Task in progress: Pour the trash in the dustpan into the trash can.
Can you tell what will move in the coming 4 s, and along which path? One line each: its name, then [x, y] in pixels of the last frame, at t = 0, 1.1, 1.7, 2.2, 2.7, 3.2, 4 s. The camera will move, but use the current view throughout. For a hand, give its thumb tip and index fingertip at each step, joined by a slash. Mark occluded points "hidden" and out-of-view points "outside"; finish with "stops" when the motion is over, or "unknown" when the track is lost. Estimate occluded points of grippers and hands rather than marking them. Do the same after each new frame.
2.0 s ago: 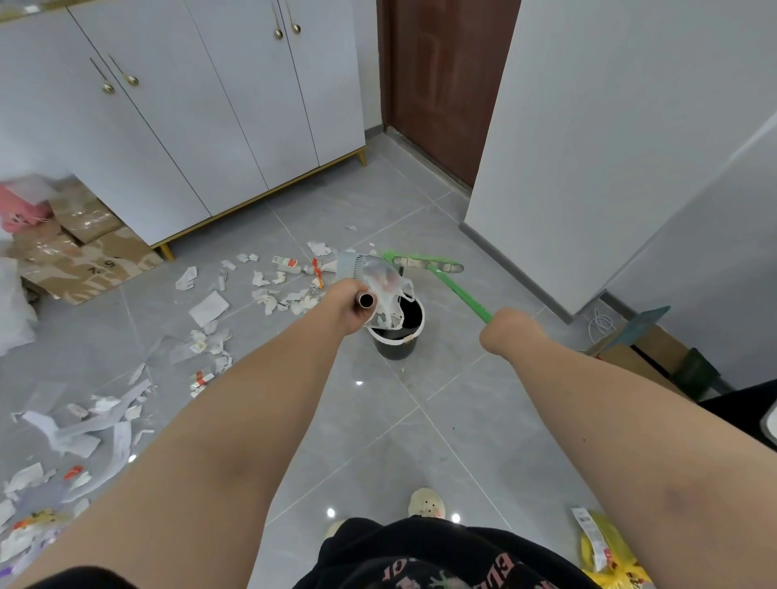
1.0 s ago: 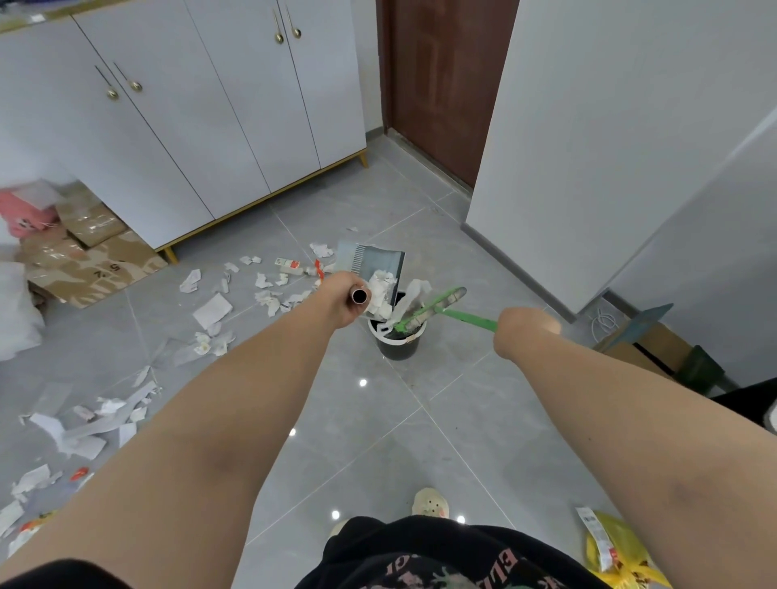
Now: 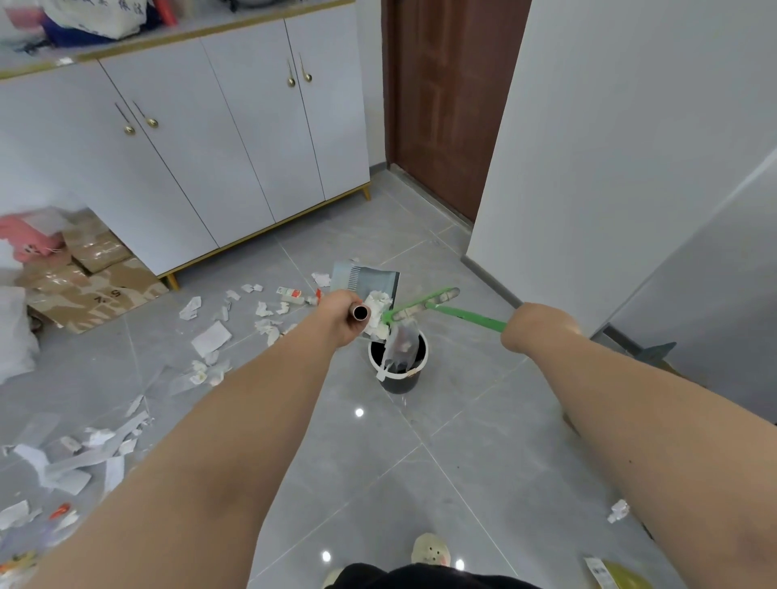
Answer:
green broom: [432, 305] [450, 335] [436, 324] [450, 335] [435, 330] [398, 304] [147, 395]
long-handled gray-blue dustpan: [367, 287] [367, 296] [375, 291] [373, 317] [367, 321] [333, 309] outside
left hand: [358, 308]/[353, 301] [355, 311]/[351, 304] [364, 308]/[358, 301] [344, 311]/[335, 303] [329, 318]/[324, 309] [300, 313]/[290, 310] outside
right hand: [522, 333]/[522, 338] [528, 364]/[523, 355] [521, 364]/[515, 358] [532, 372]/[523, 365] [517, 380]/[506, 371] [488, 355]/[479, 347] [205, 431]/[224, 421]

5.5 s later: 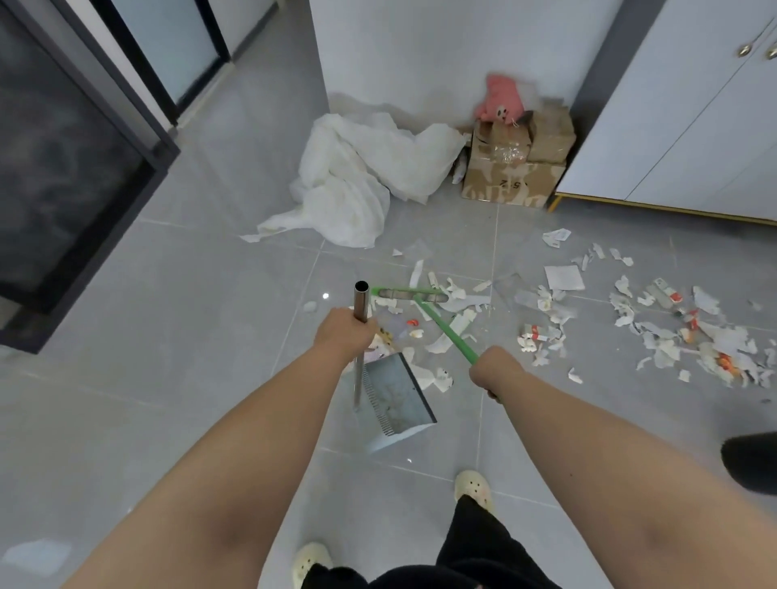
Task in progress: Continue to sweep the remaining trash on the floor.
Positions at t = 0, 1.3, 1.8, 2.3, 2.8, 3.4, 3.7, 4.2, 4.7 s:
green broom: [425, 306] [290, 363] [368, 341] [304, 282] [345, 289] [402, 304] [418, 309] [371, 346] [386, 325]
long-handled gray-blue dustpan: [393, 398] [243, 429] [285, 397] [274, 341] [292, 331] [330, 350] [342, 353] [349, 367] [348, 374]
purple and white printed packet: [377, 362] [377, 362] [421, 374] [423, 377] [425, 380] [425, 380] [425, 380] [421, 392] [413, 388]
left hand: [373, 318]/[369, 333] [221, 384]/[215, 389] [256, 352]/[252, 353] [237, 311]/[231, 315] [258, 301]/[253, 303] [294, 319]/[290, 323] [304, 327]/[302, 332] [305, 336]/[303, 337] [315, 343]/[319, 349]
right hand: [481, 372]/[482, 370] [349, 400]/[351, 396] [435, 364]/[433, 362] [357, 318]/[360, 318] [385, 324]/[387, 320] [460, 349]/[461, 349] [463, 357]/[462, 360] [435, 387]/[428, 392] [449, 387]/[445, 393]

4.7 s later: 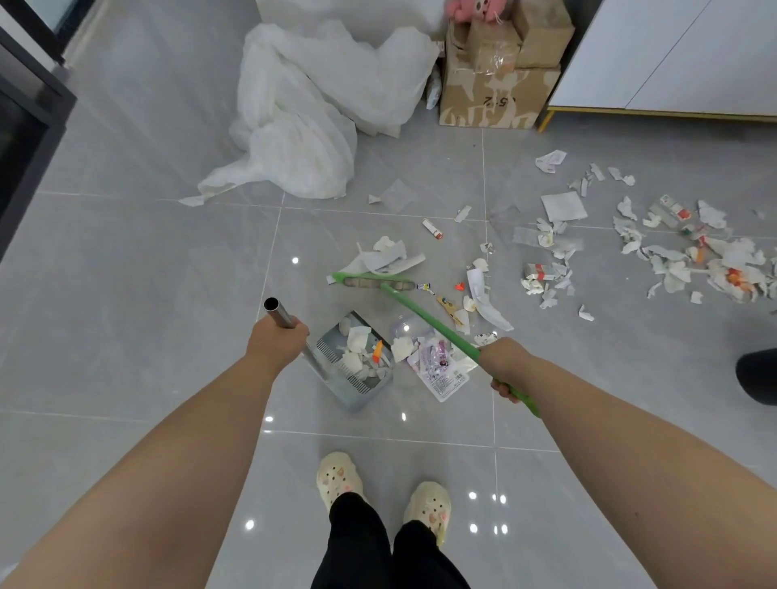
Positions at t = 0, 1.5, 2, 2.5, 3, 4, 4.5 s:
green broom: [391, 290] [380, 398] [440, 391] [385, 427] [388, 413] [574, 383] outside
long-handled gray-blue dustpan: [350, 362] [357, 425] [373, 426] [374, 431] [377, 443] [490, 491] outside
purple and white printed packet: [438, 367] [411, 425] [425, 422] [373, 431] [381, 433] [478, 461] [761, 461]
left hand: [299, 328]/[305, 334] [298, 383]/[306, 391] [315, 395]/[320, 399] [316, 397]/[318, 401] [317, 384]/[321, 402] [419, 366]/[421, 374] outside
right hand: [488, 361]/[480, 368] [453, 473]/[444, 487] [505, 481]/[497, 491] [446, 509]/[438, 527] [470, 531]/[457, 530] [626, 540]/[641, 550] outside

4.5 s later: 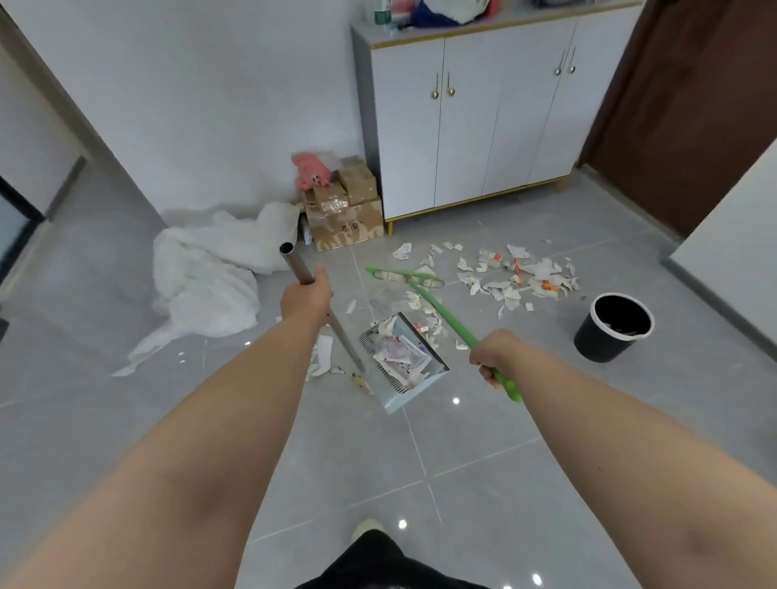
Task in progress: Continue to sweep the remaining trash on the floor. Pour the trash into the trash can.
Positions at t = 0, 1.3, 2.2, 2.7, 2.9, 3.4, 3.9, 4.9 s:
green broom: [416, 288] [708, 199] [733, 232] [758, 244] [771, 243] [774, 238] outside outside
long-handled gray-blue dustpan: [399, 362] [653, 218] [703, 213] [745, 202] [752, 206] [749, 205] [754, 200] [742, 201]
purple and white printed packet: [402, 358] [685, 201] [748, 201] outside outside outside outside outside
left hand: [319, 265]/[331, 291] [603, 173]/[608, 184] [675, 202]/[674, 214] [737, 204]/[720, 219] [742, 211]/[731, 222] [728, 231]/[736, 231] [743, 232]/[748, 237] [735, 206]/[725, 214]
right hand: [481, 360]/[480, 360] [743, 249]/[753, 248] [756, 276]/[762, 272] outside outside outside outside outside

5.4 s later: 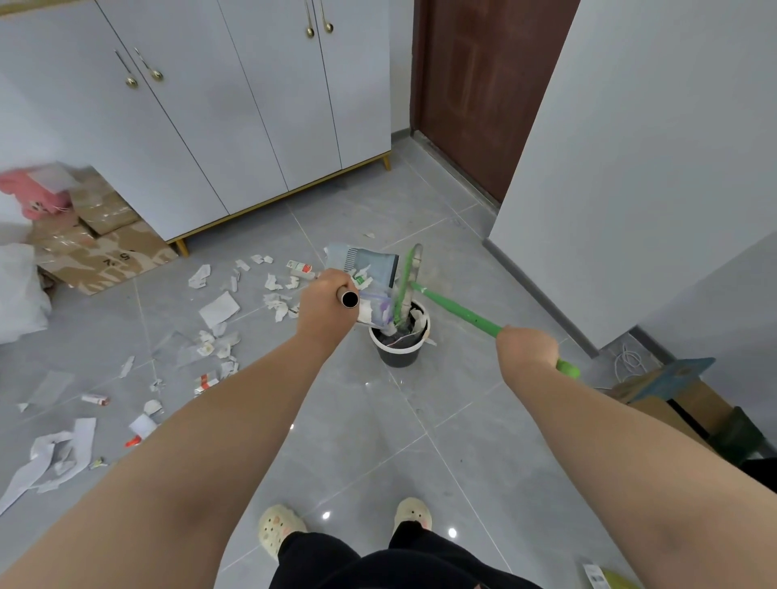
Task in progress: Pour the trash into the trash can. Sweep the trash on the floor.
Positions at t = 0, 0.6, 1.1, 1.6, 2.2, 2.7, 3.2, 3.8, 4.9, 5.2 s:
green broom: [420, 289] [477, 293] [488, 311] [473, 312] [478, 318] [476, 318] [478, 310] [417, 230] [81, 362] outside
long-handled gray-blue dustpan: [363, 278] [385, 290] [398, 276] [398, 295] [404, 306] [412, 291] [391, 261] [317, 262] [39, 420] outside
purple and white printed packet: [378, 310] [398, 324] [404, 328] stops
left hand: [343, 288]/[349, 293] [371, 340]/[372, 341] [396, 340]/[396, 340] [384, 365]/[389, 370] [364, 376]/[378, 370] [366, 378]/[370, 380] [379, 328]/[388, 322] [271, 255]/[290, 249] outside outside
right hand: [525, 352]/[515, 335] [523, 365]/[523, 363] [530, 376]/[531, 375] [522, 374]/[520, 373] [523, 380]/[522, 380] [518, 377]/[517, 376] [521, 371]/[522, 369] [466, 324]/[467, 328] [176, 388]/[179, 388] [95, 430]/[112, 425]

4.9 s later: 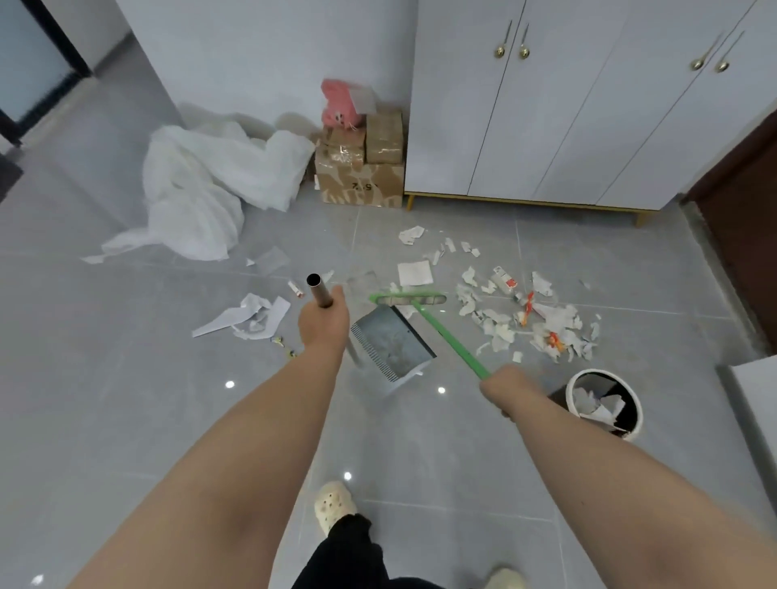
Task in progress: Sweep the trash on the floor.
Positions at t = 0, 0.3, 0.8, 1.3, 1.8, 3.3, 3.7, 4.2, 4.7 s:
green broom: [420, 308] [335, 291] [260, 244] [190, 210] [223, 232] [217, 295] [184, 321] [142, 381] [208, 344]
long-handled gray-blue dustpan: [390, 346] [313, 325] [250, 263] [155, 235] [150, 239] [121, 349] [131, 360] [123, 393] [126, 411]
left hand: [334, 287]/[343, 306] [266, 262]/[277, 288] [199, 212]/[204, 234] [131, 183]/[128, 200] [115, 191]/[113, 214] [89, 323]/[76, 327] [88, 344]/[77, 348] [100, 360]/[95, 367] [84, 388]/[85, 398]
right hand: [489, 385]/[492, 387] [395, 369]/[401, 369] [325, 288]/[332, 291] [235, 244]/[241, 246] [259, 259]/[264, 263] [260, 331]/[268, 334] [224, 367]/[211, 369] [184, 432]/[184, 440] [228, 421]/[236, 417]

